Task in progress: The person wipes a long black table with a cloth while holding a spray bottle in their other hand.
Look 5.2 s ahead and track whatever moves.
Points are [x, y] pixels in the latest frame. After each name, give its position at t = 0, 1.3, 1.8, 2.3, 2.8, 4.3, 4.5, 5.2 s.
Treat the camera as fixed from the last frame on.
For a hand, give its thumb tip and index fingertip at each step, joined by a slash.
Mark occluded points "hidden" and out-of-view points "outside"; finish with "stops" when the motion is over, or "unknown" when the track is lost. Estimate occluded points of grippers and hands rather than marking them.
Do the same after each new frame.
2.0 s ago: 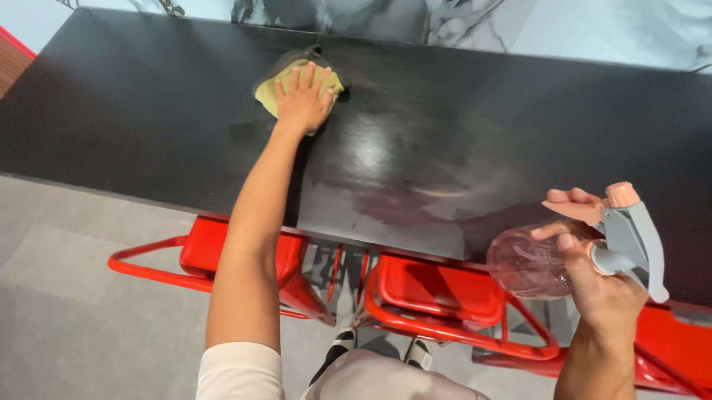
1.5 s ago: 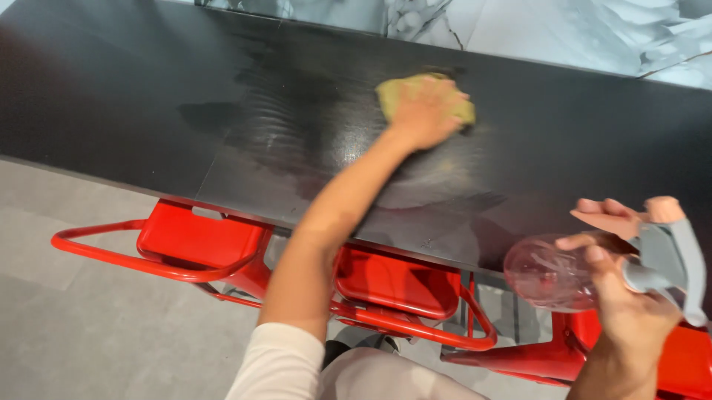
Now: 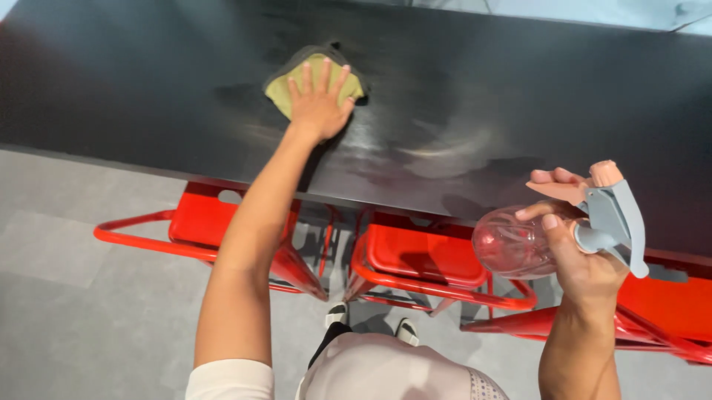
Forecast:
yellow-green cloth with gray trim: [316, 87] [266, 125] [407, 119] [563, 162] [409, 154] [455, 187] [347, 165] [286, 61]
clear pink spray bottle with gray head: [556, 234] [481, 231] [524, 228] [603, 254] [541, 226] [519, 265] [480, 259] [523, 268]
left hand: [352, 103]/[346, 69] [302, 138]/[296, 100] [441, 151]/[449, 113] [584, 204]/[611, 171] [434, 189]/[452, 154] [483, 227]/[506, 184] [383, 192]/[389, 154] [326, 66]/[318, 36]
right hand: [550, 213]/[589, 164] [462, 216]/[471, 173] [512, 211]/[542, 161] [616, 232]/[649, 205] [556, 210]/[576, 178] [514, 242]/[541, 205] [474, 238]/[478, 205] [525, 245]/[551, 202]

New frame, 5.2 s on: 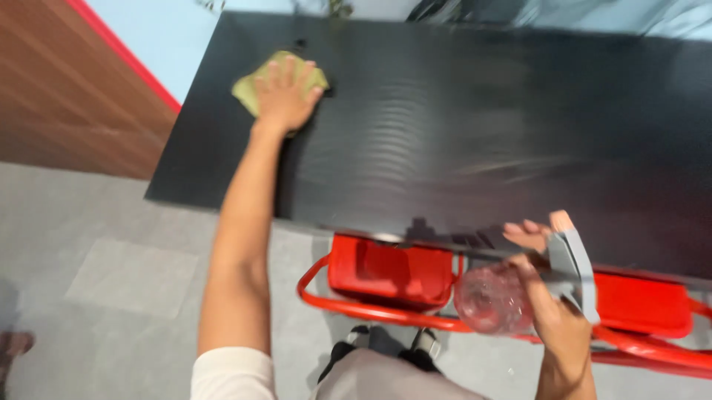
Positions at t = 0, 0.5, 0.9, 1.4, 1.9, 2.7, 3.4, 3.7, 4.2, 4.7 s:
yellow-green cloth with gray trim: [280, 88] [485, 75] [468, 78] [231, 122] [337, 115] [363, 126] [307, 145] [441, 152] [489, 162] [282, 177]
clear pink spray bottle with gray head: [525, 289] [571, 296] [562, 293] [489, 291] [516, 305] [445, 284] [448, 267] [490, 265] [516, 255] [491, 257]
left hand: [320, 90]/[310, 61] [515, 96]/[518, 67] [499, 97]/[504, 69] [263, 117]/[251, 96] [375, 122]/[370, 96] [394, 143]/[396, 114] [342, 166]/[344, 133] [465, 192]/[487, 154] [503, 202]/[532, 162] [318, 209]/[316, 163]
right hand: [525, 265]/[549, 219] [577, 266]/[591, 242] [567, 263]/[589, 231] [484, 272]/[499, 220] [510, 283]/[534, 226] [438, 261]/[460, 217] [441, 240]/[452, 201] [483, 237]/[508, 192] [515, 230]/[564, 190] [495, 232]/[524, 201]

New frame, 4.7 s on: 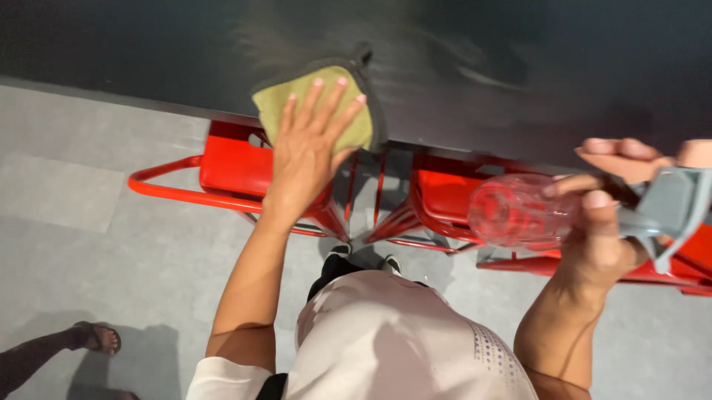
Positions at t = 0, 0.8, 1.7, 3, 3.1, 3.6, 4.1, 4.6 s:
yellow-green cloth with gray trim: [318, 109] [352, 121] [307, 120] [451, 141] [455, 144] [314, 116] [324, 119] [339, 117]
clear pink spray bottle with gray head: [584, 214] [556, 216] [534, 224] [517, 230] [520, 230] [516, 229] [507, 230] [513, 232]
left hand: [355, 150]/[364, 93] [389, 165]/[395, 108] [337, 152]/[347, 102] [461, 179]/[497, 137] [469, 189]/[498, 141] [359, 140]/[351, 91] [369, 140]/[361, 97] [383, 137]/[381, 93]
right hand: [599, 186]/[638, 151] [561, 191]/[591, 150] [537, 198]/[567, 157] [515, 202]/[539, 162] [519, 205]/[549, 159] [515, 208]/[536, 165] [504, 211]/[523, 164] [512, 211]/[543, 153]

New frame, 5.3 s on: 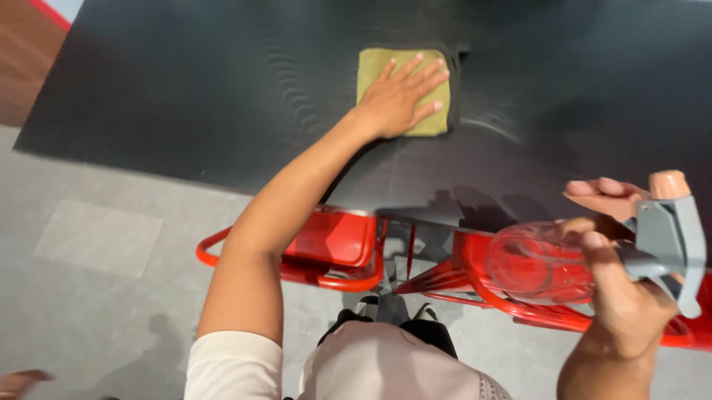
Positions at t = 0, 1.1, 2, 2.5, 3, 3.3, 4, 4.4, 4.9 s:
yellow-green cloth with gray trim: [407, 91] [579, 68] [261, 43] [468, 56] [480, 94] [334, 91] [351, 71] [538, 104] [338, 60]
clear pink spray bottle with gray head: [590, 260] [693, 272] [611, 280] [604, 284] [576, 286] [543, 285] [552, 280] [574, 281] [609, 262]
left hand: [437, 107]/[444, 72] [609, 83]/[620, 52] [294, 41]/[280, 15] [504, 70]/[509, 33] [516, 108]/[521, 74] [368, 92]/[362, 62] [384, 74]/[380, 43] [565, 125]/[576, 92] [372, 68]/[372, 33]
right hand: [592, 237]/[650, 183] [699, 254]/outside [616, 254]/[680, 201] [610, 262]/[669, 221] [579, 266]/[636, 218] [543, 270]/[566, 221] [554, 261]/[598, 207] [575, 257]/[623, 217] [615, 235]/[652, 199]

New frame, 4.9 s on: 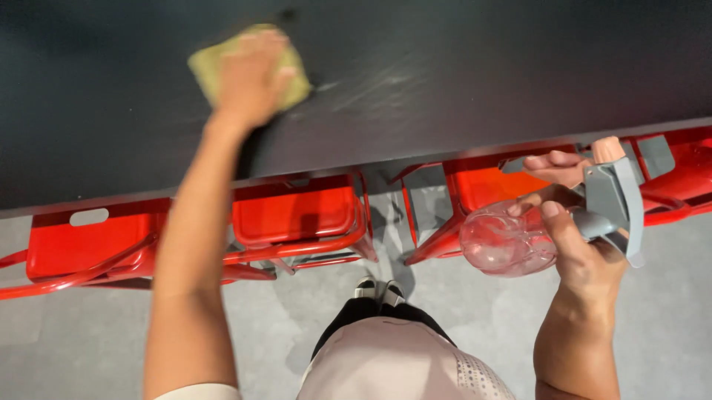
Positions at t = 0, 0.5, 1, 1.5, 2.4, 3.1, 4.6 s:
yellow-green cloth with gray trim: [250, 72] [265, 29] outside [421, 41] [340, 105] [514, 117] [504, 119]
clear pink spray bottle with gray head: [547, 230] [580, 234] [632, 218] [577, 230] [526, 263] [562, 254] [559, 273]
left hand: [288, 72]/[278, 36] [303, 26]/outside outside [459, 53]/[462, 14] [382, 116]/[377, 72] [518, 156]/[561, 110] [510, 147]/[540, 103]
right hand: [547, 203]/[574, 159] [578, 219]/[636, 147] [636, 193]/[663, 149] [579, 212]/[607, 151] [524, 239]/[549, 187] [567, 229]/[600, 187] [561, 249]/[609, 198]

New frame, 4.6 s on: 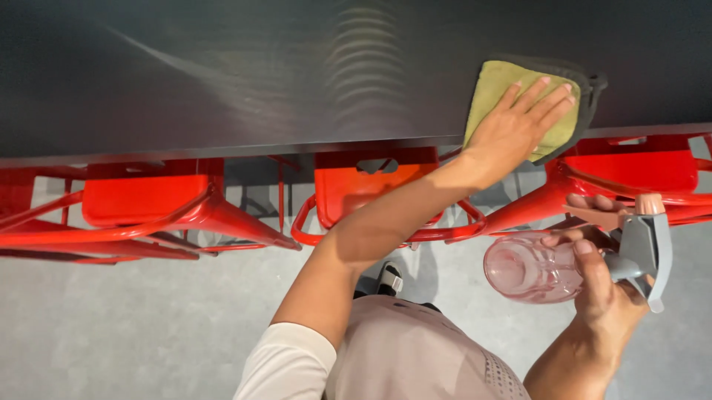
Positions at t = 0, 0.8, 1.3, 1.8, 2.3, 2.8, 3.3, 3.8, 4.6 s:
yellow-green cloth with gray trim: [531, 109] [164, 142] [210, 128] [456, 73] outside outside [382, 38] [324, 78] [458, 94]
clear pink spray bottle with gray head: [575, 264] [436, 254] [460, 259] [519, 256] [550, 251] [544, 253] [517, 266] [461, 256] [491, 258]
left hand: [532, 139]/[570, 96] [207, 159]/[178, 107] [258, 154]/[237, 95] [492, 97]/[496, 51] outside outside [426, 53]/outside [366, 89]/[358, 42] [484, 139]/[500, 77]
right hand: [581, 241]/[636, 195] [431, 235]/[449, 175] [454, 240]/[467, 195] [522, 236]/[557, 183] [545, 228]/[571, 201] [540, 233]/[554, 187] [514, 245]/[539, 195] [457, 239]/[473, 186] [489, 239]/[521, 180]

